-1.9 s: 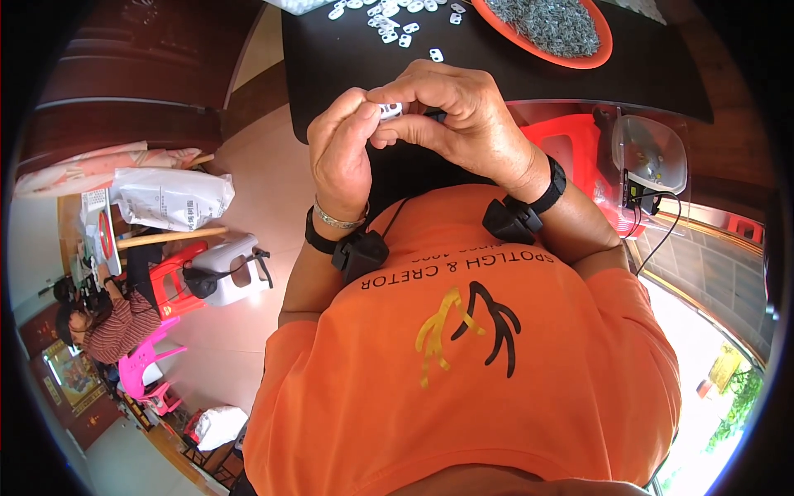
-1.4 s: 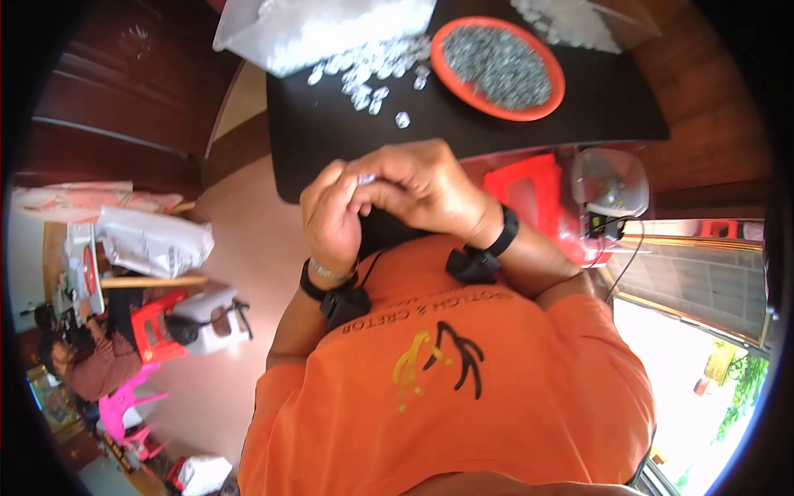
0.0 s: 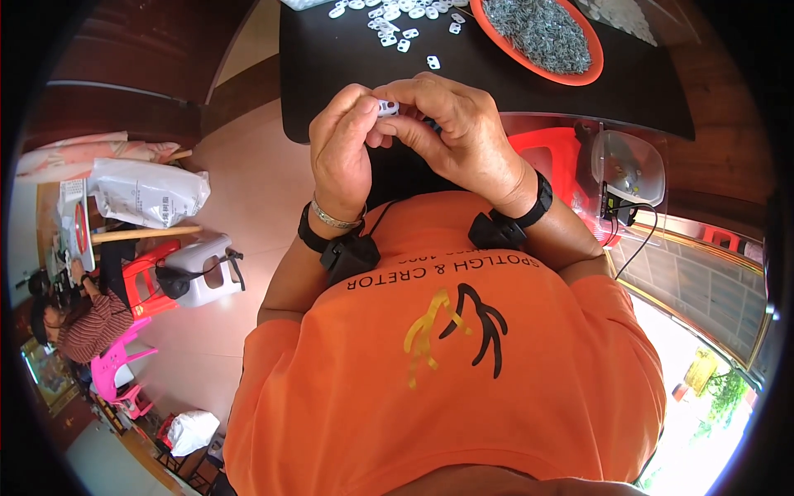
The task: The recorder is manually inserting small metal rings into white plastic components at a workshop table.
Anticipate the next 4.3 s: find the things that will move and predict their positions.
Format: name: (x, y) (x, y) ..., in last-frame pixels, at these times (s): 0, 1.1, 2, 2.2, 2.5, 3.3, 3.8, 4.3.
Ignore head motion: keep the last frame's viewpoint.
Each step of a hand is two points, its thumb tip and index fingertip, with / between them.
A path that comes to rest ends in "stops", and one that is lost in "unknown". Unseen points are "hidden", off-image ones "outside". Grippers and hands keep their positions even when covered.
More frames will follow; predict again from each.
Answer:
left hand: (364, 97)/(383, 118) (353, 103)/(367, 122) (356, 101)/(371, 120) (354, 102)/(369, 122) (358, 104)/(370, 123) (359, 106)/(370, 124) (359, 106)/(371, 128) (368, 101)/(384, 118)
right hand: (385, 125)/(381, 97) (381, 128)/(381, 115) (379, 134)/(382, 132) (377, 130)/(381, 134) (380, 128)/(384, 135) (382, 138)/(374, 102) (383, 135)/(374, 105) (388, 133)/(382, 96)

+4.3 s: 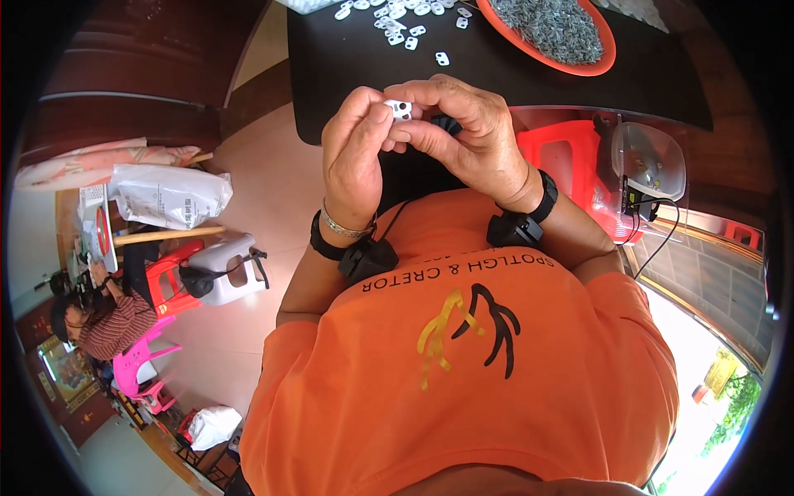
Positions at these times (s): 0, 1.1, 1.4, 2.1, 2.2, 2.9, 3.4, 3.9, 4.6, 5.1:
white plastic plate with holes: (398, 108) (398, 111) (399, 108) (401, 106) (402, 108) (407, 116) (407, 122) (410, 133) (393, 111) (397, 103)
white plastic plate with metal pin: (402, 117) (402, 119) (403, 117) (408, 117) (409, 116) (409, 124) (410, 128) (413, 136) (394, 124) (400, 114)
left hand: (377, 102)/(395, 118) (380, 108)/(392, 125) (378, 110)/(402, 119) (387, 107)/(406, 116) (387, 106)/(404, 121) (385, 109)/(400, 132) (387, 116)/(391, 141) (388, 127)/(395, 151) (373, 110)/(386, 132) (385, 100)/(393, 119)
right hand: (399, 133)/(391, 96) (405, 131)/(390, 103) (404, 130)/(389, 104) (398, 138)/(392, 96) (399, 137)/(393, 96) (399, 143)/(399, 110) (401, 144)/(399, 115) (400, 157)/(403, 126) (402, 133)/(397, 107) (403, 115)/(403, 122)

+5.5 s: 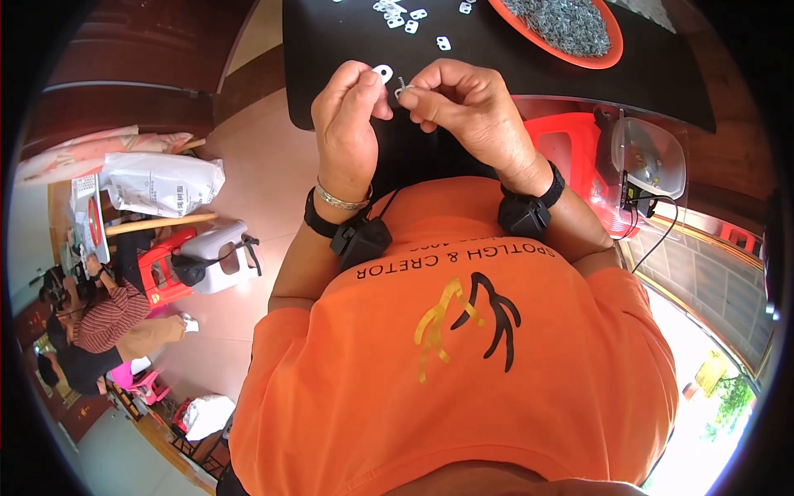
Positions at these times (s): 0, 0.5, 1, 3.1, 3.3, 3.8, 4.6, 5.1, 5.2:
white plastic plate with holes: (381, 74) (378, 76) (385, 82) (388, 84) (390, 85) (397, 90) (396, 90) (401, 97) (404, 100)
white plastic plate with metal pin: (401, 92) (397, 96) (395, 106) (395, 108) (396, 109) (398, 107) (402, 101) (406, 108) (407, 110)
left hand: (368, 75)/(382, 92) (359, 81)/(384, 88) (368, 84)/(386, 98) (371, 85)/(385, 102) (373, 86)/(384, 101) (382, 91)/(389, 108) (379, 89)/(386, 109) (387, 95)/(391, 111) (388, 96)/(391, 113)
right hand: (407, 99)/(406, 105) (407, 92)/(405, 106) (407, 104)/(407, 114) (405, 103)/(408, 117) (406, 104)/(409, 118) (409, 102)/(412, 115) (399, 121)/(404, 98) (398, 130)/(400, 91) (400, 130)/(401, 95)

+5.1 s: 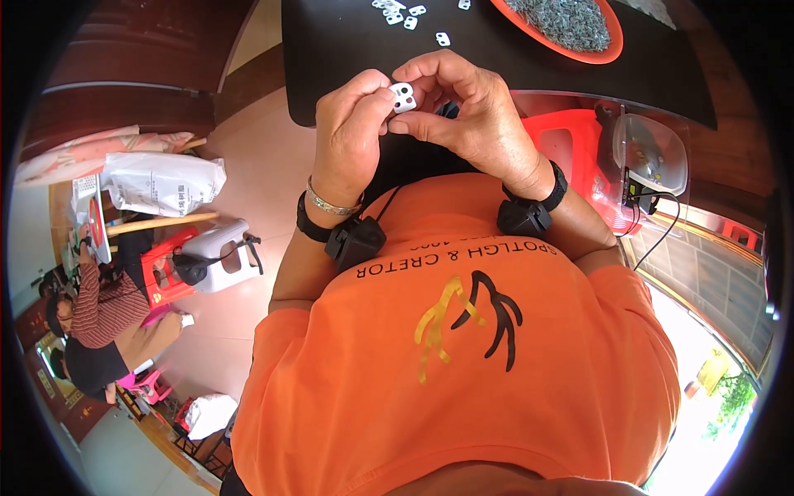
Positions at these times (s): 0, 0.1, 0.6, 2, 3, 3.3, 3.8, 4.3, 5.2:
white plastic plate with holes: (401, 92) (403, 95) (408, 102) (395, 99) (420, 88) (449, 59) (478, 44) outside hidden
white plastic plate with metal pin: (406, 103) (407, 104) (410, 109) (400, 105) (424, 92) (452, 63) (481, 47) outside hidden
left hand: (386, 90)/(390, 106) (387, 91)/(391, 108) (389, 97)/(390, 117) (377, 97)/(384, 114) (407, 77)/(400, 104) (435, 48)/(430, 74) (469, 27)/(463, 52) (416, 32)/(416, 58) (344, 66)/(355, 85)
right hand: (398, 125)/(399, 86) (400, 125)/(400, 89) (401, 127)/(408, 98) (411, 126)/(406, 89) (420, 109)/(415, 77) (452, 79)/(448, 48) (482, 60)/(478, 36) (598, 10)/outside (476, 6)/(472, 7)

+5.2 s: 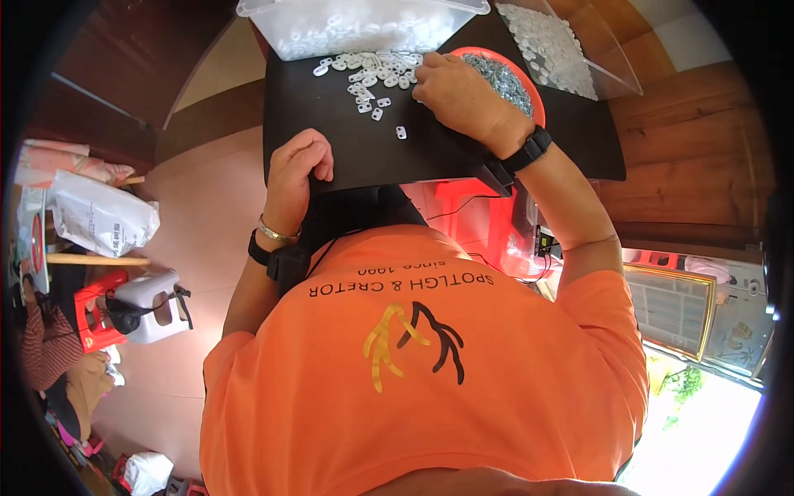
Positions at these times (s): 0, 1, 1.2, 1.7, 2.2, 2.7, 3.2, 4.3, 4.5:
white plastic plate with holes: hidden (390, 94) (382, 112) (384, 144) (377, 149) (375, 145) (373, 146) (361, 125) (361, 127)
left hand: (320, 145)/(325, 164) (349, 120)/(356, 138) (370, 110)/(387, 137) (372, 142)/(383, 151) (376, 149)/(378, 163) (373, 145)/(376, 159) (371, 146)/(375, 159) (359, 127)/(361, 142) (359, 130)/(361, 144)
right hand: (431, 96)/(427, 96) (404, 97)/(402, 94) (403, 117)/(396, 107) (396, 151)/(386, 133) (433, 134)/(426, 118) (474, 111)/(474, 109) (491, 90)/(495, 86) (372, 113)/(368, 121) (370, 115)/(369, 124)

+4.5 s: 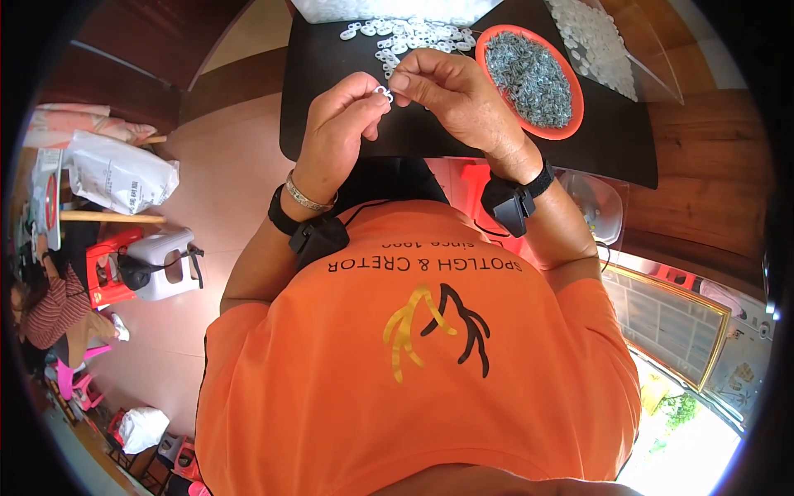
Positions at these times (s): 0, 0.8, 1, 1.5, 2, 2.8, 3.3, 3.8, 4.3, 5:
white plastic plate with holes: (385, 93) (385, 99) (385, 99) (383, 103) (380, 100) (334, 86) (333, 88) (333, 92) (332, 93) (359, 81)
small metal pin: (388, 81) (388, 90) (389, 90) (384, 98) (388, 95) (339, 78) (339, 82) (340, 85) (338, 86) (367, 74)
white plastic plate with holes: hidden hidden hidden hidden hidden hidden (414, 38) (408, 38) (417, 68) (399, 69)
left hand: (382, 96)/(384, 111) (382, 100)/(382, 115) (382, 101)/(383, 115) (381, 105)/(382, 120) (378, 100)/(380, 117) (330, 84)/(340, 97) (331, 90)/(340, 99) (331, 93)/(340, 103) (330, 94)/(338, 102) (355, 83)/(362, 94)
right hand: (396, 82)/(394, 91) (394, 88)/(399, 99) (394, 89)/(399, 100) (389, 98)/(395, 103) (405, 90)/(396, 87) (417, 75)/(416, 67) (413, 43)/(406, 33) (413, 41)/(409, 36) (415, 74)/(410, 65) (409, 67)/(398, 67)

